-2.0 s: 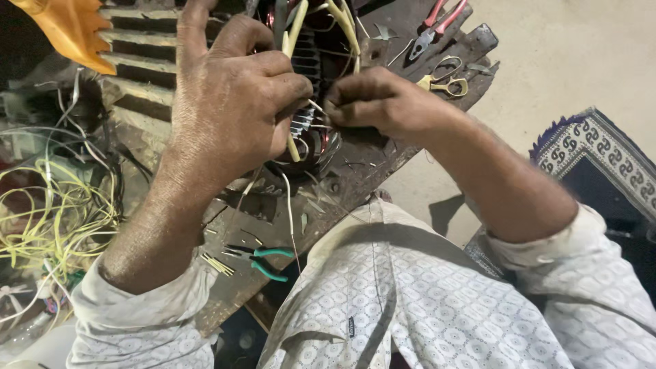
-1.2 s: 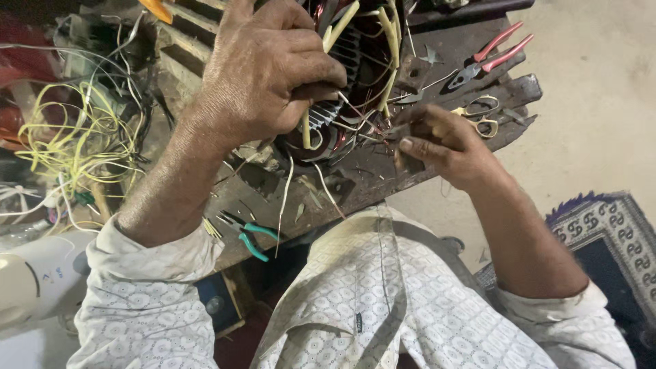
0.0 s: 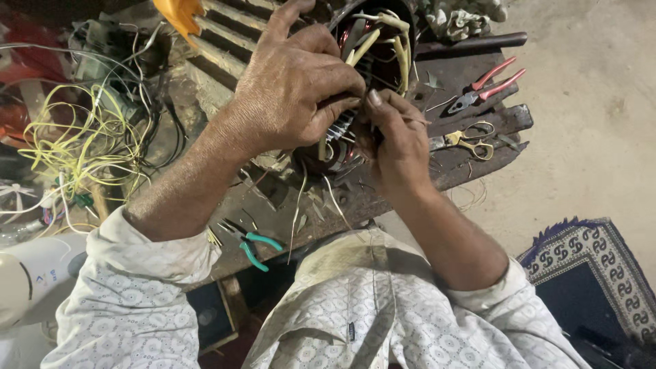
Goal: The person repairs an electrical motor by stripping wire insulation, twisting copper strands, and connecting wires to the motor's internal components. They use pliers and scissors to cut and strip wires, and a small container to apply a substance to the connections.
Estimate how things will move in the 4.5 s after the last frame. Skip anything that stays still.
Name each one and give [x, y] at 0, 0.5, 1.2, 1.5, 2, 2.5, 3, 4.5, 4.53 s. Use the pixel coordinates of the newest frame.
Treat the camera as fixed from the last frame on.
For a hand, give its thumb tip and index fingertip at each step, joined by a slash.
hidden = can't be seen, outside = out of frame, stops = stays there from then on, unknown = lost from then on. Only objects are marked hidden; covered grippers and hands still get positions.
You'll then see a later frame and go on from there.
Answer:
sleeved copper motor lead wire: [369, 100] [366, 107] [376, 120] [363, 111] [376, 115] [377, 114] [368, 106] [361, 127] [362, 126]
left hand: [352, 109]/[354, 92] [349, 116]/[349, 97] [344, 115]/[352, 99] [343, 114]/[350, 100] [355, 114]/[353, 95] [350, 111]/[349, 96] [350, 110]/[340, 103] [341, 119]/[346, 108] [341, 119]/[346, 108]
right hand: [378, 110]/[370, 123] [381, 110]/[370, 129] [452, 125]/[443, 138] [375, 123]/[391, 109] [378, 139]/[360, 153] [451, 127]/[445, 123] [377, 118]/[376, 104] [416, 138]/[411, 123] [421, 140]/[416, 120]

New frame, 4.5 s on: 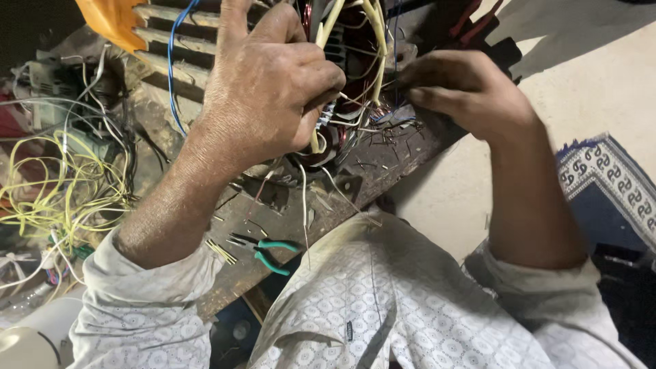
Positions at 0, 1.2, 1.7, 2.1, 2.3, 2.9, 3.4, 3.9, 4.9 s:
sleeved copper motor lead wire: [351, 99] outside outside outside [341, 4] [348, 108] [345, 120] [343, 122] [343, 106]
left hand: [326, 97]/[329, 83] outside outside [281, 17]/[277, 3] [299, 49]/[291, 24] [313, 99]/[328, 90] [304, 110]/[328, 97] [306, 111]/[327, 101] [311, 94]/[302, 81]
right hand: [415, 98]/[405, 78] outside outside outside outside [402, 118]/[406, 135] [368, 134]/[382, 126] [351, 143]/[365, 129] [432, 107]/[430, 89]

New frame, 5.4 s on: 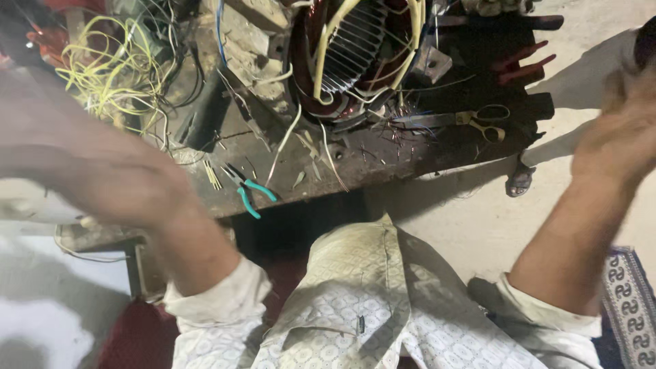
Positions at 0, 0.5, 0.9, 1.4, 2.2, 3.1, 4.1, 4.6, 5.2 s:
blue wire with green plug: [218, 31] [218, 31] [218, 31] [218, 31] [218, 31] [218, 31] [133, 21] [96, 66] [210, 112]
left hand: [108, 131]/[65, 82] [402, 127]/[379, 79] [383, 98]/[343, 65] [379, 203]/[366, 189] [333, 155]/[340, 136] [211, 92]/[197, 59] [180, 76]/[190, 75] [89, 100]/[74, 80] [179, 168]/[176, 161]

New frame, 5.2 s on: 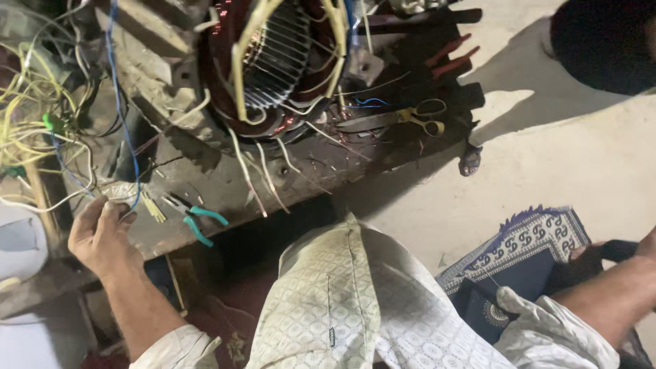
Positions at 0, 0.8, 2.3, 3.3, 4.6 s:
blue wire with green plug: [128, 144] [137, 173] [139, 193] [124, 140] [73, 192]
left hand: [109, 205]/[104, 198] [119, 206]/[115, 200] [121, 225]/[116, 221] [125, 217]/[107, 203] [29, 300]/[40, 288]
right hand: outside outside/[638, 255] [384, 177]/[377, 124] [414, 183]/[386, 92] unknown

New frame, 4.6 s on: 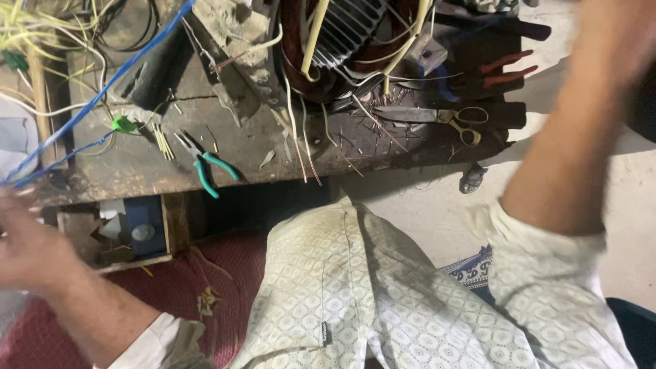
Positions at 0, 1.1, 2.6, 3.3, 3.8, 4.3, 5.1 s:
blue wire with green plug: [92, 103] [278, 182] [82, 181] [95, 132] [126, 139] [164, 147] [146, 227]
left hand: [12, 208]/[26, 198] [174, 179]/[139, 143] [48, 142]/[85, 151] outside/[29, 121] outside/[36, 109] [27, 91]/[75, 123] [33, 235]/[64, 244]

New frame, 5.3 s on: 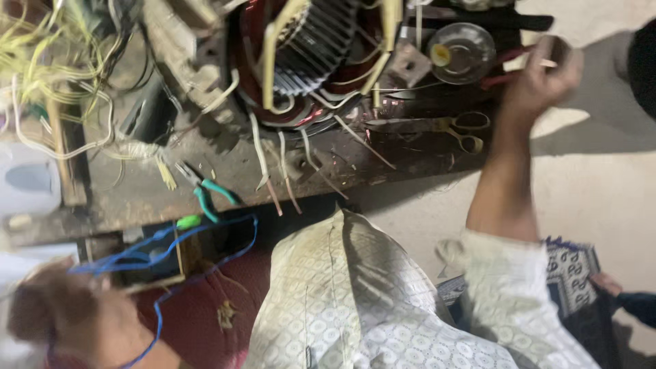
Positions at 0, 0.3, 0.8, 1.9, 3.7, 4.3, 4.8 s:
blue wire with green plug: [144, 258] [166, 248] [106, 231] [56, 155] [130, 207] [141, 197] [137, 209]
left hand: [40, 271]/[67, 266] [151, 217]/[160, 209] [86, 212]/[103, 206] [73, 211]/[64, 198] outside outside outside
right hand: [532, 34]/[530, 37] [271, 219]/[264, 195] [159, 214]/[158, 209] [44, 110]/[42, 119] [130, 133]/[127, 137] [126, 127]/[125, 124] [122, 122]/[123, 119]

